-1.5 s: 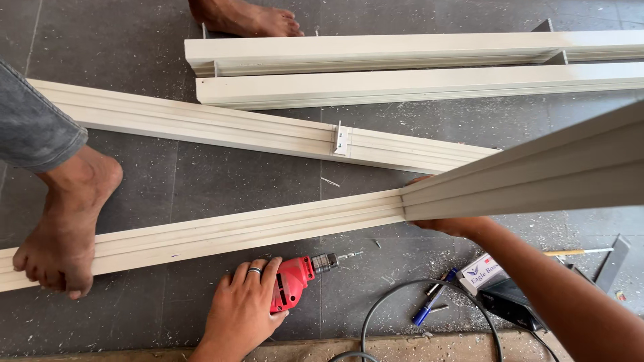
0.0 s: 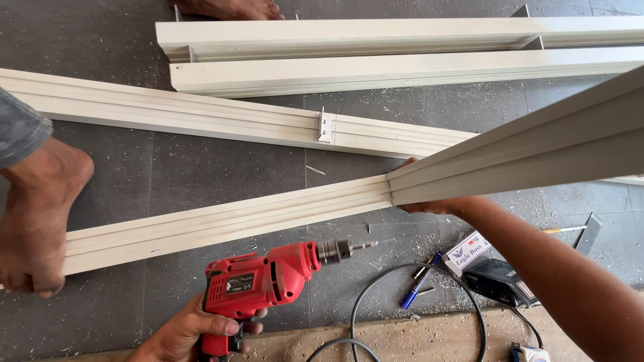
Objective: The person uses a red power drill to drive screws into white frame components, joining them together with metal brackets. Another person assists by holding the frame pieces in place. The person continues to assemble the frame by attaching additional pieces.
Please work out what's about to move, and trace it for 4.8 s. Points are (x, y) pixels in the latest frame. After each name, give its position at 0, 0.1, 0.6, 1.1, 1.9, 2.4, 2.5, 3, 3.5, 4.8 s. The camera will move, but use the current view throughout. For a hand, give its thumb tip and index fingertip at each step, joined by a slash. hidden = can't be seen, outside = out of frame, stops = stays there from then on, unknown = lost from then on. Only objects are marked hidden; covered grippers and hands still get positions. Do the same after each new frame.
red power drill: (260, 281) (263, 265) (290, 226) (296, 217) (296, 210) (294, 206) (294, 206) (295, 207) (296, 206) (307, 203)
left hand: (234, 327)/(258, 288) (243, 308)/(263, 271) (273, 262)/(282, 244) (281, 254)/(290, 238) (282, 232)/(291, 226) (276, 233)/(287, 227) (274, 234)/(288, 225) (272, 236)/(288, 225) (273, 235)/(287, 226) (282, 232)/(303, 219)

